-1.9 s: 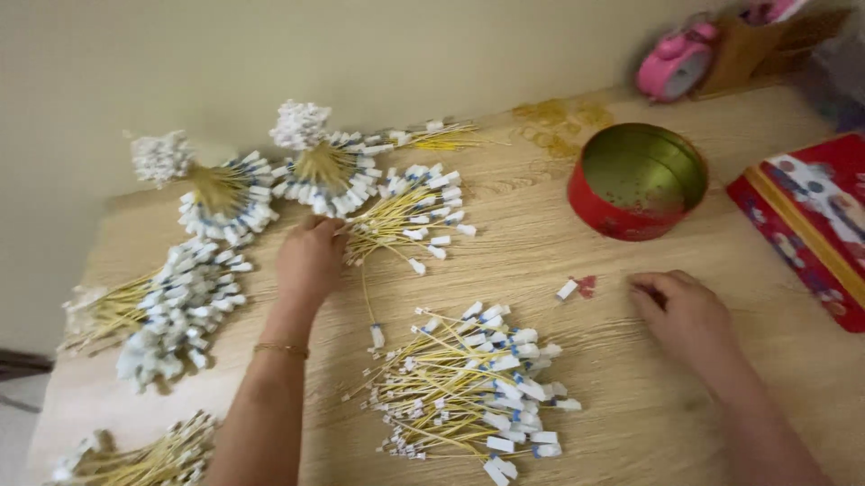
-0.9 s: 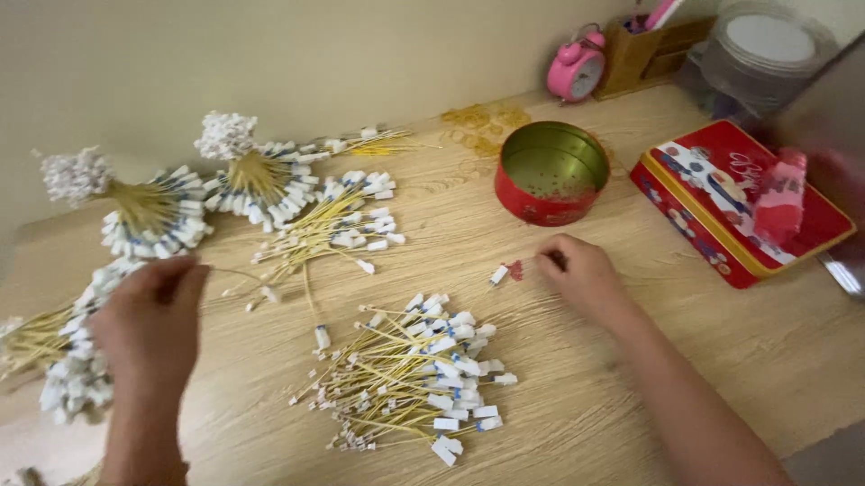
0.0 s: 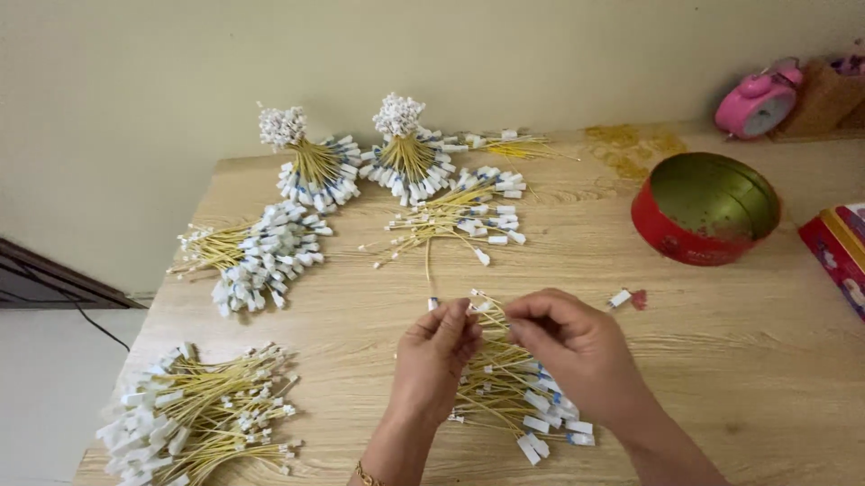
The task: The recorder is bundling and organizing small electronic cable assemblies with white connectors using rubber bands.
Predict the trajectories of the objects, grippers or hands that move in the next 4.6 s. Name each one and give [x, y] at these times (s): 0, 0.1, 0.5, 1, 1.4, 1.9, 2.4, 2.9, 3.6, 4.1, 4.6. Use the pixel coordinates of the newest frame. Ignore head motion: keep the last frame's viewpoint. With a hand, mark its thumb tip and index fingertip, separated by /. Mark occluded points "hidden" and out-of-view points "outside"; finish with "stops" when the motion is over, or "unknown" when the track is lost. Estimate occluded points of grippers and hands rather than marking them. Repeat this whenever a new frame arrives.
yellow cable with white connectors: [497, 311] [501, 316] [494, 321] [496, 328] [482, 350] hidden hidden hidden hidden hidden hidden
yellow cable with white connectors: hidden hidden hidden hidden hidden hidden hidden [425, 224] [429, 254] [467, 314] [469, 323]
left hand: [456, 306]/[468, 309] [461, 316]/[473, 312] [474, 329]/[472, 308] [479, 334]/[478, 311] [461, 350]/[458, 319] [392, 255]/[389, 248] [406, 234]/[400, 228] [384, 224]/[386, 220] [392, 277]/[391, 268] [424, 319]/[429, 305] [421, 325]/[422, 316]
right hand: [519, 330]/[511, 319] [512, 328]/[504, 312] [497, 334]/[494, 321] [494, 341]/[492, 330] [482, 356]/[472, 343] [566, 316]/[561, 299] [704, 332]/[707, 316] [649, 315]/[647, 306] [662, 323]/[666, 317] [677, 317]/[680, 313] [679, 315]/[684, 311]

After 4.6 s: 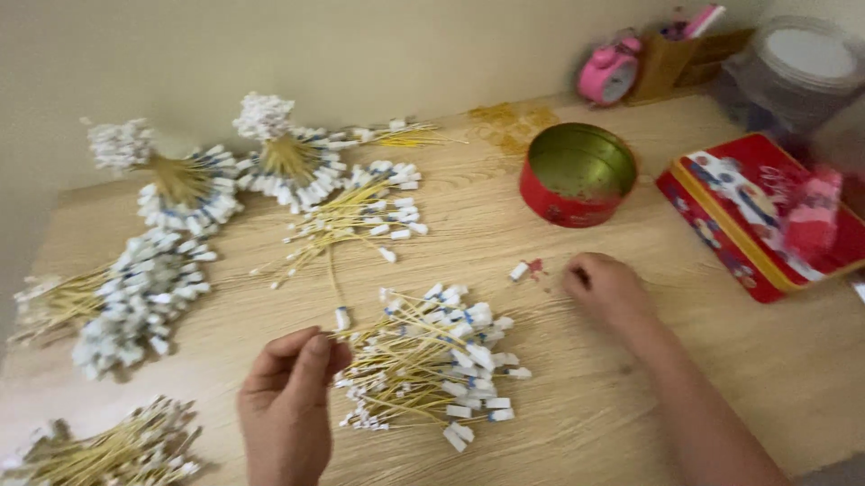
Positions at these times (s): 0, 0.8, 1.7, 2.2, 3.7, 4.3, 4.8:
yellow cable with white connectors: [368, 332] [382, 328] [398, 348] [395, 358] hidden hidden hidden
yellow cable with white connectors: hidden hidden hidden hidden hidden [372, 223] [353, 217]
left hand: [315, 347]/[315, 337] [329, 343]/[335, 330] [352, 361]/[344, 335] [364, 367]/[353, 339] [294, 247]/[293, 240] [350, 229]/[348, 221] [315, 223]/[317, 218]
right hand: [568, 276]/[572, 271] [453, 338]/[439, 343] [392, 350]/[382, 345] [376, 370]/[368, 356] [515, 308]/[507, 290] [559, 297]/[561, 289] [567, 286]/[571, 279]

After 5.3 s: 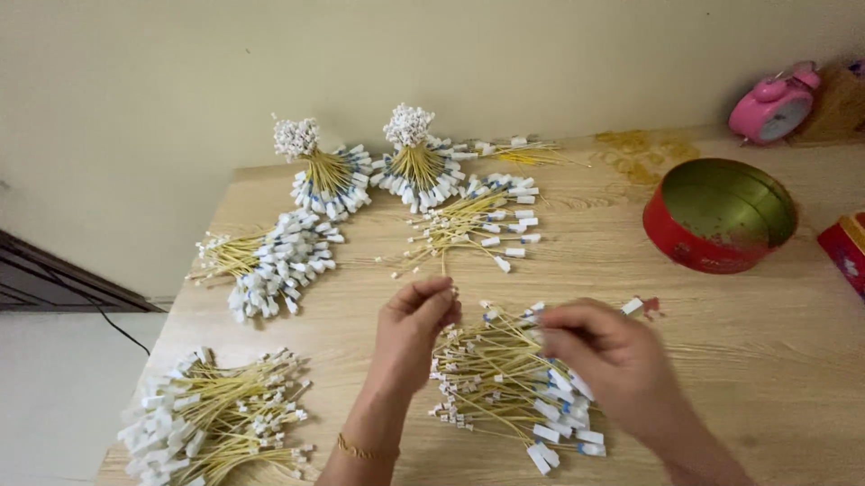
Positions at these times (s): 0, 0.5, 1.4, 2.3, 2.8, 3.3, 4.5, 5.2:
yellow cable with white connectors: [484, 302] [496, 340] [494, 363] hidden hidden hidden hidden hidden
yellow cable with white connectors: hidden hidden hidden [466, 228] [464, 233] [503, 328] [508, 360] hidden
left hand: [445, 295]/[449, 285] [459, 340]/[458, 323] [467, 367]/[461, 338] [439, 231]/[439, 232] [429, 238]/[428, 232] [454, 326]/[457, 315] [471, 358]/[470, 328] [412, 311]/[414, 296]
right hand: [552, 341]/[541, 327] [482, 346]/[481, 333] [485, 366]/[478, 358] [707, 338]/[708, 323] [658, 322]/[666, 320] [594, 356]/[586, 349] [485, 366]/[479, 354] [538, 339]/[530, 330]

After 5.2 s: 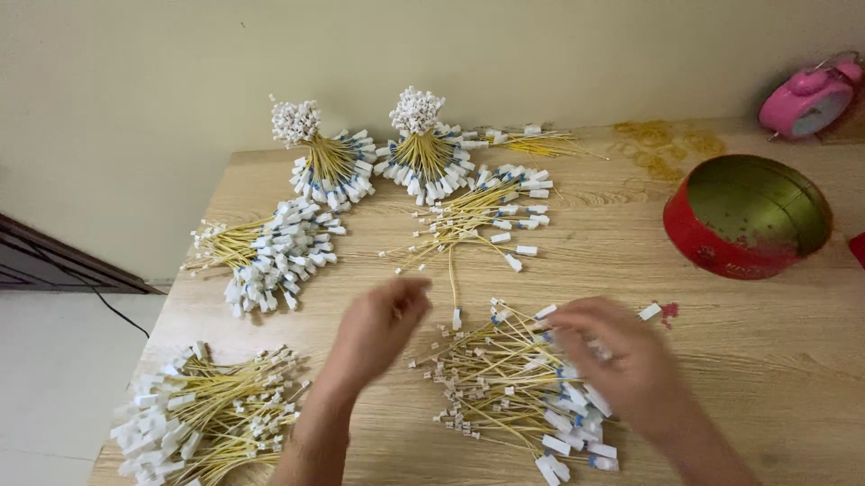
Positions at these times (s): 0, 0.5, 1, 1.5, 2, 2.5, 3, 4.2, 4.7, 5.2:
yellow cable with white connectors: hidden [478, 217] [470, 214] [484, 303] [528, 339] [530, 351] [530, 370] [623, 391] stops
yellow cable with white connectors: hidden hidden hidden hidden hidden hidden hidden [483, 216] [502, 214] [497, 270]
left hand: [425, 303]/[428, 288] [448, 216]/[448, 210] [430, 204]/[425, 199] [445, 311]/[449, 298] [482, 346]/[488, 336] [494, 357]/[490, 326] [498, 369]/[497, 330] [453, 226]/[451, 221] [462, 218]/[457, 214] [435, 269]/[439, 261]
right hand: [558, 340]/[550, 329] [733, 352]/[737, 335] [670, 330]/[673, 327] [661, 345]/[646, 339] [520, 356]/[510, 348] [516, 356]/[511, 344] [509, 374]/[507, 365] [727, 344]/[728, 328] [691, 343]/[695, 335] [668, 325]/[677, 322]

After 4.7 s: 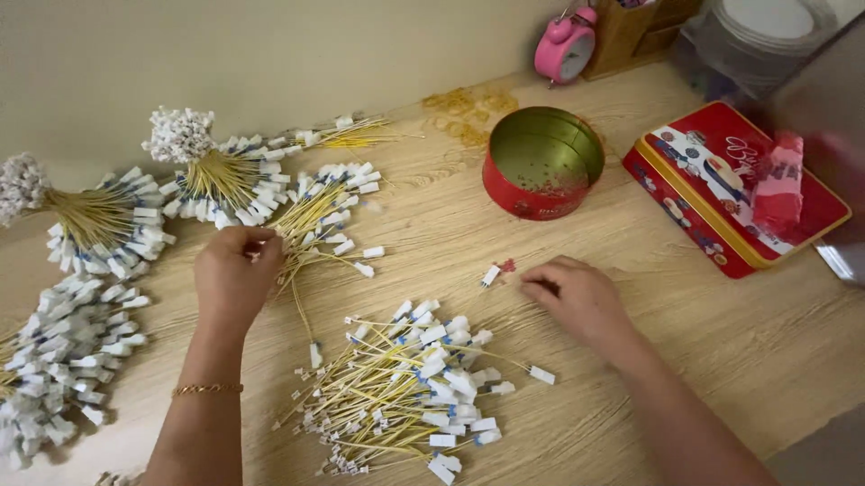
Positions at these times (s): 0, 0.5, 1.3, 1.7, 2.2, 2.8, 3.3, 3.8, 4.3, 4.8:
yellow cable with white connectors: [322, 223] [319, 292] [338, 358] [327, 365] [326, 396] [349, 394] [346, 409] [354, 373] hidden hidden
left hand: [276, 241]/[270, 238] [243, 319]/[246, 307] [264, 388]/[266, 375] [253, 394]/[264, 378] [278, 414]/[273, 387] [312, 416]/[297, 379] [305, 418]/[288, 376] [292, 413]/[294, 389] [244, 327]/[243, 315] [261, 261]/[250, 250]
right hand: [523, 290]/[525, 280] [503, 279]/[510, 273] [495, 279]/[505, 275] [411, 338]/[404, 334] [304, 419]/[296, 405] [316, 422]/[314, 408] [319, 425]/[304, 422] [422, 310]/[403, 296] [490, 337]/[473, 326] [535, 264]/[538, 248]

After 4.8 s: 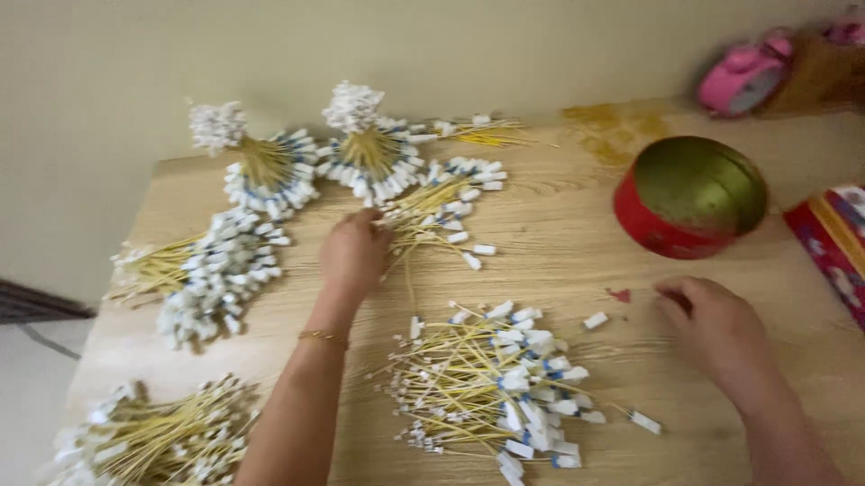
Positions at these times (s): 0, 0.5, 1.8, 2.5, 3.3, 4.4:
yellow cable with white connectors: [412, 223] [398, 233] [403, 288] [463, 340] [471, 356] [490, 371]
left hand: [386, 229]/[378, 217] [359, 244]/[361, 239] [333, 302]/[347, 302] [428, 358]/[433, 345] [434, 367]/[433, 345] [453, 382]/[446, 348]
right hand: [660, 301]/[666, 286] [622, 297]/[627, 291] [668, 294]/[657, 292] [483, 360]/[473, 358] [476, 372]/[466, 371] [463, 386]/[460, 375]

